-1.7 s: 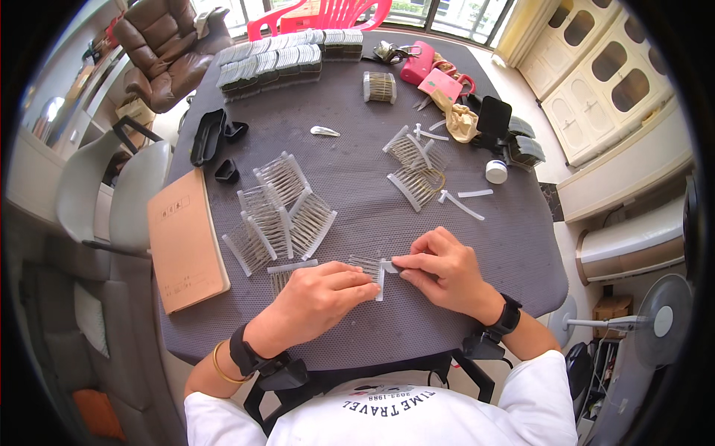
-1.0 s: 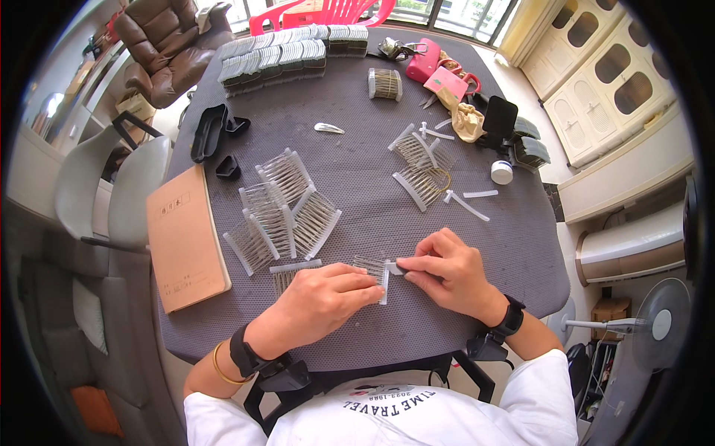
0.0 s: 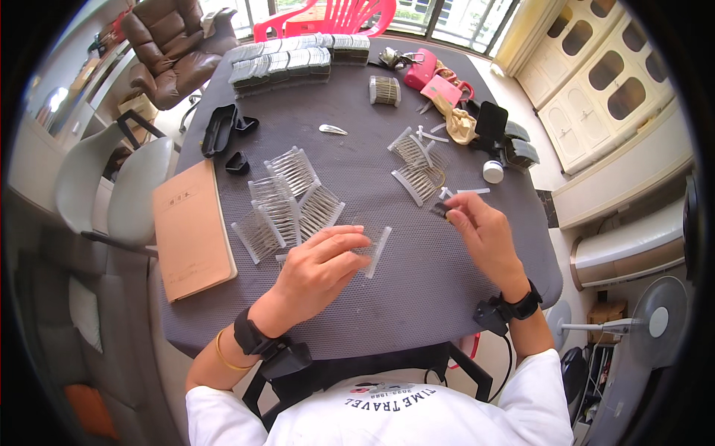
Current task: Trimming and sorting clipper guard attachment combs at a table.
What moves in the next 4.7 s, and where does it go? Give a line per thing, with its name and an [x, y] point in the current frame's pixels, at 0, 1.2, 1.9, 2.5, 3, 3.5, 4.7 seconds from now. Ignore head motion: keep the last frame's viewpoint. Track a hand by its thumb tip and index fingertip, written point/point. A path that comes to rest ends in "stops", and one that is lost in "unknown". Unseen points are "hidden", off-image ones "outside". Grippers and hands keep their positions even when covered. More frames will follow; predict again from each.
black and yellow utility knife: [445, 211] [459, 180] [408, 238] [410, 220] [413, 222] [417, 215] [425, 222]
wire comb with clear strip: [369, 251] [429, 211] [451, 171] stops
wire comb with clear strip: hidden hidden [328, 262] [374, 256] [379, 260] [384, 256] [425, 153]
wire comb with clear strip: [294, 274] [294, 274] [333, 278] [378, 270] [382, 272] [387, 270] [392, 270]
left hand: [359, 264]/[362, 259] [341, 251]/[341, 242] [330, 268]/[324, 249] [352, 227]/[363, 219] [354, 240]/[363, 236] [353, 236]/[360, 256] [371, 290]/[383, 265]
right hand: [441, 219]/[449, 207] [437, 183]/[433, 184] [393, 241]/[383, 230] [394, 233]/[393, 235] [397, 237]/[400, 242] [402, 230]/[403, 233] [411, 232]/[417, 218]

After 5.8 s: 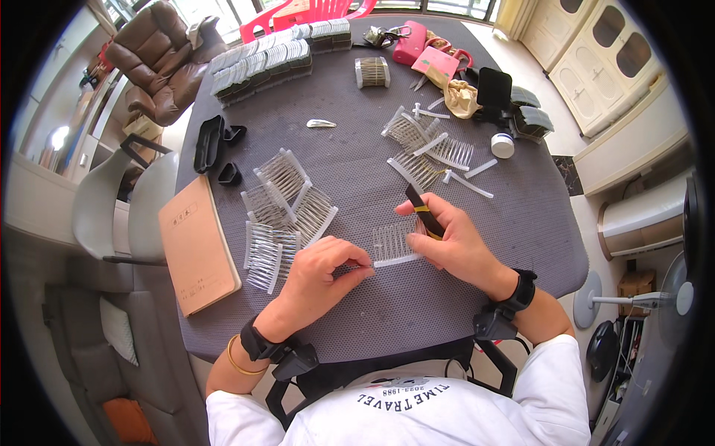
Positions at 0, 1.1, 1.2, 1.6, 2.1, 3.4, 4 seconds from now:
black and yellow utility knife: [425, 213] [438, 207] [460, 181] [434, 213] [423, 206] hidden hidden
wire comb with clear strip: [395, 244] [408, 214] [425, 178] [437, 142] [437, 142] hidden hidden
wire comb with clear strip: [264, 264] [264, 264] [267, 263] [280, 258] [383, 250] hidden hidden
wire comb with clear strip: hidden hidden hidden [273, 265] [377, 250] hidden hidden
left hand: [368, 270]/[367, 260] [349, 254]/[336, 245] [319, 251]/[305, 236] [285, 279]/[276, 255] [376, 241]/[364, 210] [294, 232]/[297, 201] [316, 208]/[323, 194]
right hand: [411, 237]/[402, 212] [415, 218]/[414, 191] [434, 191]/[435, 168] [412, 219]/[406, 207] [405, 221]/[400, 228] [271, 167]/[274, 164] [303, 176]/[304, 165]

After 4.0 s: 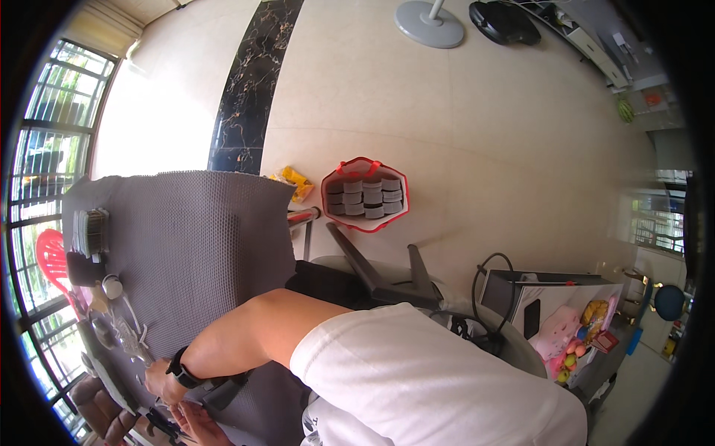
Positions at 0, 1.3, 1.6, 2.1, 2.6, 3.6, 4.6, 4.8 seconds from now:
right hand: [169, 392]/[164, 387] [167, 398]/[164, 386] [170, 394]/[166, 390] [171, 394]/[167, 390] [180, 405]/[169, 391] [175, 398]/[171, 394] [179, 408]/[170, 395] [178, 404]/[170, 393]

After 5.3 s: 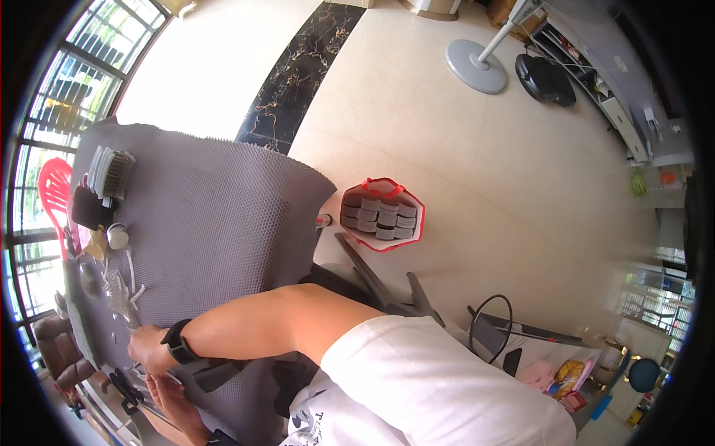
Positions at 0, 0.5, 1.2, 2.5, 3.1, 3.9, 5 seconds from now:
black and yellow utility knife: hidden hidden [132, 307] [157, 353] [151, 361] [150, 355] [143, 347]
wire comb with clear strip: hidden hidden [145, 357] [169, 396] [159, 399] [151, 394] [115, 362]
wire comb with clear strip: hidden hidden [153, 341] [181, 381] [174, 385] [166, 380] [161, 367]
left hand: [156, 376]/[151, 367] [141, 376]/[144, 368] [135, 397]/[131, 392] [166, 383]/[170, 371] [162, 385]/[166, 378] [155, 389]/[154, 380] [174, 384]/[149, 366]
right hand: [153, 364]/[149, 357] [138, 362]/[144, 351] [143, 326]/[147, 313] [159, 362]/[161, 357] [158, 375]/[161, 365] [158, 361]/[147, 352] [151, 370]/[144, 348]

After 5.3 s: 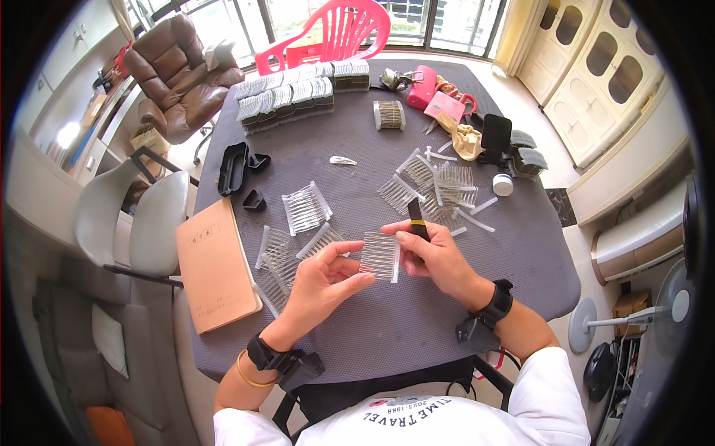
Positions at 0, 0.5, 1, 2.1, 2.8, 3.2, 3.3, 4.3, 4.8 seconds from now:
black and yellow utility knife: [418, 222] [408, 229] [403, 237] [406, 241] [417, 228] [414, 223] [415, 220] [407, 232] [415, 226]
wire comb with clear strip: [381, 256] [378, 271] [379, 276] [377, 256] [425, 196] stops
wire comb with clear strip: [275, 248] [275, 248] [275, 248] [275, 248] [306, 240] [326, 235] [358, 250] [378, 269] [391, 271]
wire comb with clear strip: hidden hidden hidden hidden hidden [324, 241] [356, 256] [378, 276] [344, 265]
left hand: [369, 276]/[359, 241] [375, 294]/[375, 273] [368, 290]/[371, 284] [368, 283]/[370, 246] [307, 231]/[307, 215] [304, 226]/[312, 217] [330, 239]/[337, 233] [346, 253]/[361, 253] [362, 275]/[367, 265]
right hand: [400, 234]/[384, 228] [394, 244]/[377, 242] [393, 253]/[375, 247] [391, 285]/[375, 233] [396, 238]/[391, 229] [399, 232]/[391, 226] [400, 228]/[391, 225] [394, 244]/[383, 243] [404, 241]/[388, 240]

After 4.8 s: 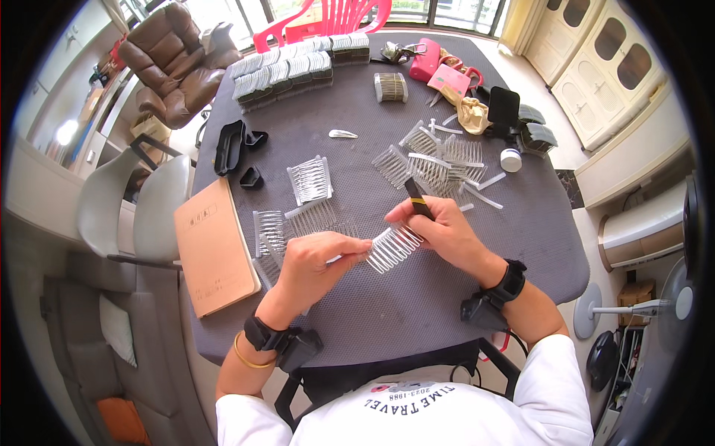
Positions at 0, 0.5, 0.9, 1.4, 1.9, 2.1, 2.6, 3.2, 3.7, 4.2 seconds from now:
black and yellow utility knife: [418, 201] [469, 164] [416, 213] [411, 215] [411, 201] [427, 207] [524, 269] [421, 181] [415, 180] [403, 190]
wire comb with clear strip: [393, 248] [439, 197] [450, 205] [464, 215] [464, 215] [464, 215] [464, 215] hidden hidden hidden
wire comb with clear strip: [344, 242] [337, 239] [339, 245] [335, 241] [371, 229] [388, 226] [486, 285] [378, 201] [380, 205] [366, 225]
left hand: [363, 252]/[367, 241] [335, 216]/[336, 198] [349, 269]/[353, 224] [335, 218]/[354, 236] [313, 243]/[326, 231] [107, 242]/[136, 222] [296, 118]/[319, 127] [340, 184]/[352, 176] [365, 226]/[365, 192] [339, 197]/[354, 199]
right hand: [407, 217]/[390, 215] [452, 162]/[448, 150] [398, 217]/[398, 202] [387, 236]/[382, 217] [399, 205]/[390, 205] [409, 213]/[399, 213] [507, 270]/[501, 269] [405, 182]/[399, 177] [399, 184]/[386, 176] [391, 189]/[378, 198]

